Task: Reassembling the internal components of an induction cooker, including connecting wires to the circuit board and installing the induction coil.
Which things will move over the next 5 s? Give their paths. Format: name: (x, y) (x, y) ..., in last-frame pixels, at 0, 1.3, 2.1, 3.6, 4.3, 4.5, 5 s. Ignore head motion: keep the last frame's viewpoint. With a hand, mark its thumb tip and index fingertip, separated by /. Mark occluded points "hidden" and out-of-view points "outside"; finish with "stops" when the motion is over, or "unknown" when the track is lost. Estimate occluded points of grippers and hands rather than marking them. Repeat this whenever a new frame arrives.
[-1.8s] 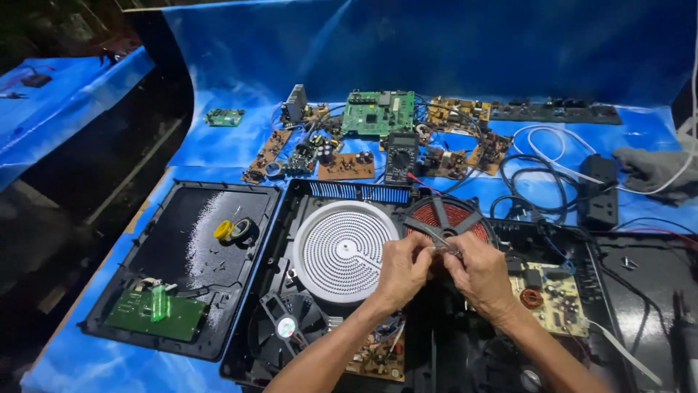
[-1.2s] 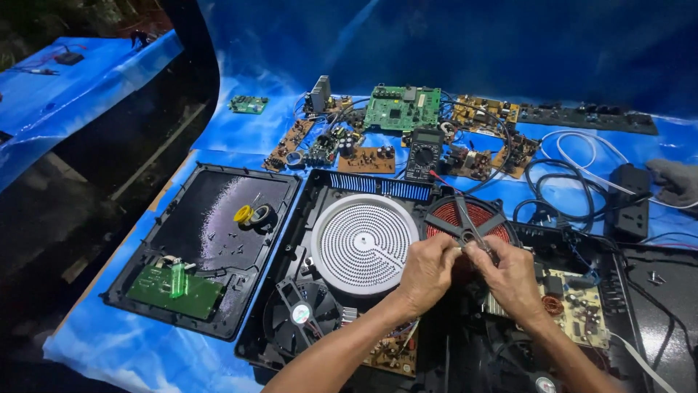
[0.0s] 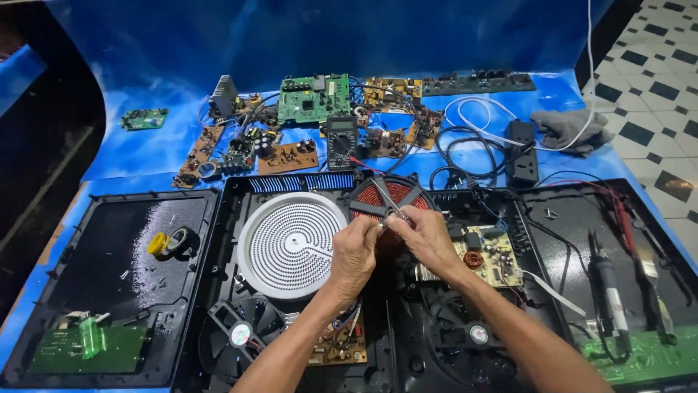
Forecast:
metal tweezers: (390, 202) (389, 202) (400, 199) (398, 204) (403, 202) stops
right hand: (389, 219)/(400, 234) (386, 226)/(394, 238) (386, 223)/(380, 222) (392, 213)/(390, 228) stops

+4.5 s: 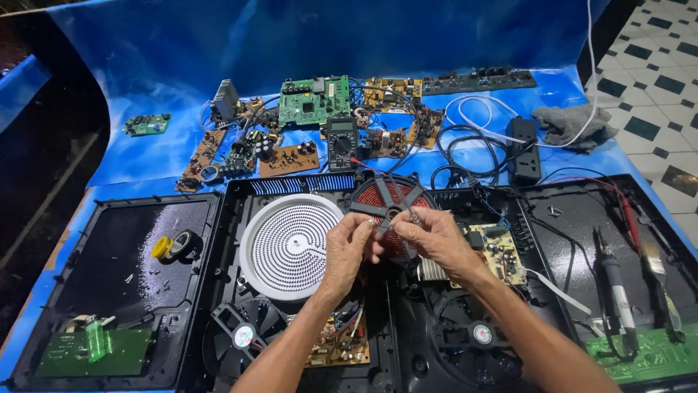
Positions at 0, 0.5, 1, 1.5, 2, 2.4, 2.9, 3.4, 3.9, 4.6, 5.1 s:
metal tweezers: (407, 204) (402, 207) (405, 210) (394, 218) (412, 249) (442, 227) (448, 225) (456, 221) (482, 218) (604, 244) (587, 203)
short white wire sleeve: (107, 321) (107, 321) (107, 321) (107, 321) (107, 321) hidden hidden hidden hidden hidden (331, 275)
left hand: (371, 221)/(378, 223) (372, 224)/(376, 225) (393, 229)/(395, 222) (389, 246)/(389, 224) (232, 265)/(231, 269) (94, 331)/(110, 322) (111, 319)/(117, 320) (133, 308)/(135, 311) (131, 306)/(132, 317) (247, 261)/(239, 257) (348, 270)/(338, 265)
right hand: (393, 225)/(393, 227) (395, 228)/(390, 227) (397, 224)/(393, 230) (389, 236)/(386, 240) (412, 255)/(408, 267) (444, 245)/(441, 251) (450, 243)/(446, 249) (457, 243)/(453, 248) (474, 234)/(470, 241) (597, 251)/(597, 241) (584, 214)/(593, 208)

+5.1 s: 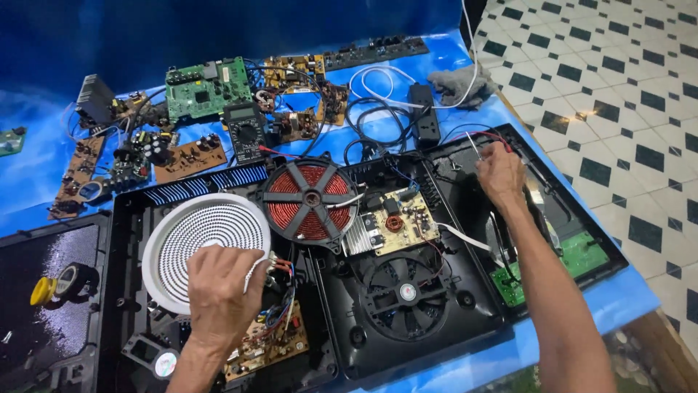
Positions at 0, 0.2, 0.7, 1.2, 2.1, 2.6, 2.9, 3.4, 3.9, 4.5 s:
metal tweezers: (477, 151) (468, 148) stops
left hand: (269, 260)/(257, 257) (272, 262)/(262, 254) (271, 256)/(265, 249) (280, 255)/(275, 252) (292, 239)/(287, 235) (308, 218)/(304, 222) (295, 216)/(295, 222) (298, 220)/(297, 226) (298, 225)/(296, 230) (297, 227)/(295, 232)
right hand: (478, 162)/(484, 155) (474, 159)/(477, 153) (468, 151)/(476, 142) (303, 233)/(298, 223) (301, 212)/(300, 216) (300, 217)/(300, 218) (301, 223)/(297, 214) (301, 224)/(304, 221) (304, 224)/(310, 223) (305, 229)/(311, 227)

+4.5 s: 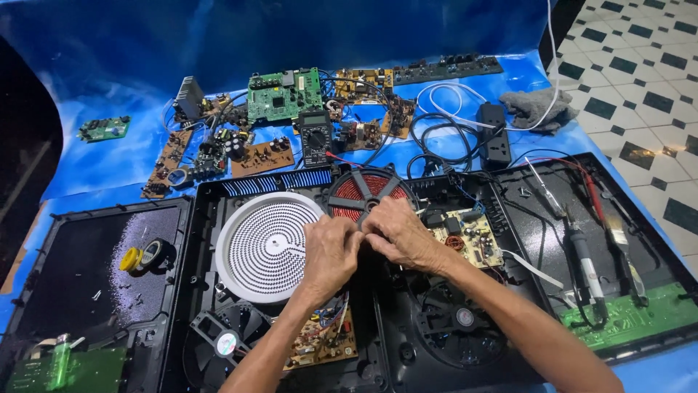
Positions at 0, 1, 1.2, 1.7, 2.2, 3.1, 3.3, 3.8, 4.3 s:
left hand: (359, 236)/(356, 240) (350, 228)/(344, 220) (349, 231)/(337, 208) (348, 230)/(336, 219) (344, 231)/(337, 221) (344, 229)/(329, 207) (343, 229)/(331, 211) (344, 230)/(333, 215) (344, 232)/(336, 215)
right hand: (365, 239)/(371, 237) (418, 206)/(417, 204) (425, 209)/(421, 205) (391, 235)/(383, 222) (385, 210)/(384, 214) (399, 173)/(393, 173) (401, 174)/(395, 164) (405, 182)/(403, 184) (405, 193)/(407, 199)

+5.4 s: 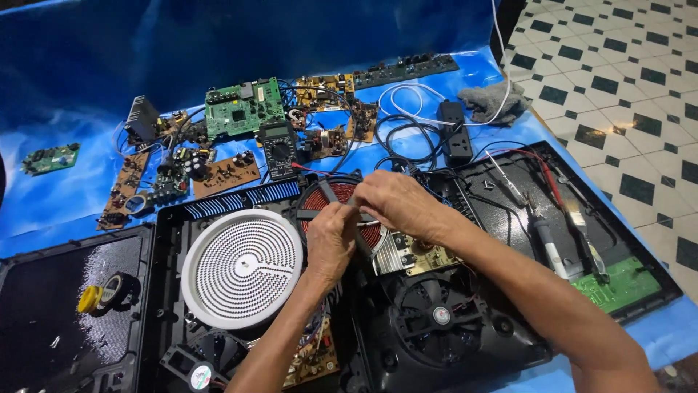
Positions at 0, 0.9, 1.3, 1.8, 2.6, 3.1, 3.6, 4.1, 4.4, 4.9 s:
left hand: (359, 216)/(360, 218) (355, 217)/(354, 219) (351, 212)/(348, 211) (340, 227)/(341, 220) (344, 242)/(347, 240) (334, 261)/(338, 257) (319, 256)/(322, 252) (314, 243)/(290, 221) (317, 239)/(285, 211) (325, 234)/(306, 225)
right hand: (360, 206)/(365, 207) (359, 212)/(367, 221) (375, 195)/(373, 176) (442, 238)/(459, 223) (467, 231)/(468, 239) (381, 203)/(387, 194) (397, 199)/(393, 205) (397, 244)/(398, 245) (402, 245)/(402, 247) (402, 246)/(394, 243)

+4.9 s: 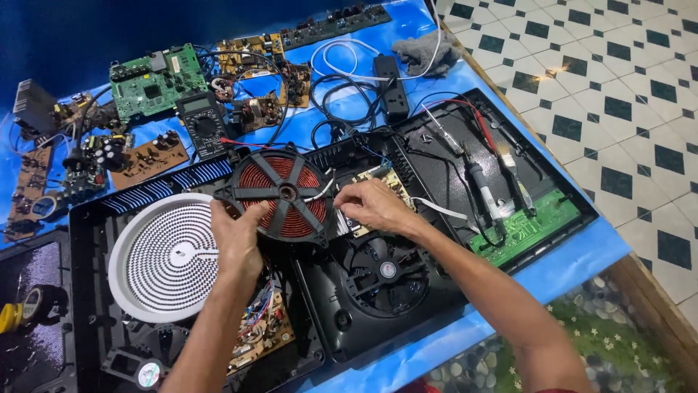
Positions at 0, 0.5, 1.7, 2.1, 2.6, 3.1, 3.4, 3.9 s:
round copper induction coil: (286, 192) (290, 184) (286, 170) (289, 161) stops
left hand: (261, 210)/(240, 203) (277, 193)/(253, 185) (248, 142)/(244, 138) (258, 129)/(249, 127) (250, 139)/(244, 132) (233, 192)/(234, 182) (292, 291)/(299, 271) (313, 363)/(317, 347)
right hand: (344, 210)/(336, 209) (359, 199)/(356, 197) (350, 193)/(346, 190) (343, 192)/(340, 189) (343, 190)/(340, 185) (447, 361)/(431, 367) (488, 349)/(468, 343) (485, 190)/(496, 183)

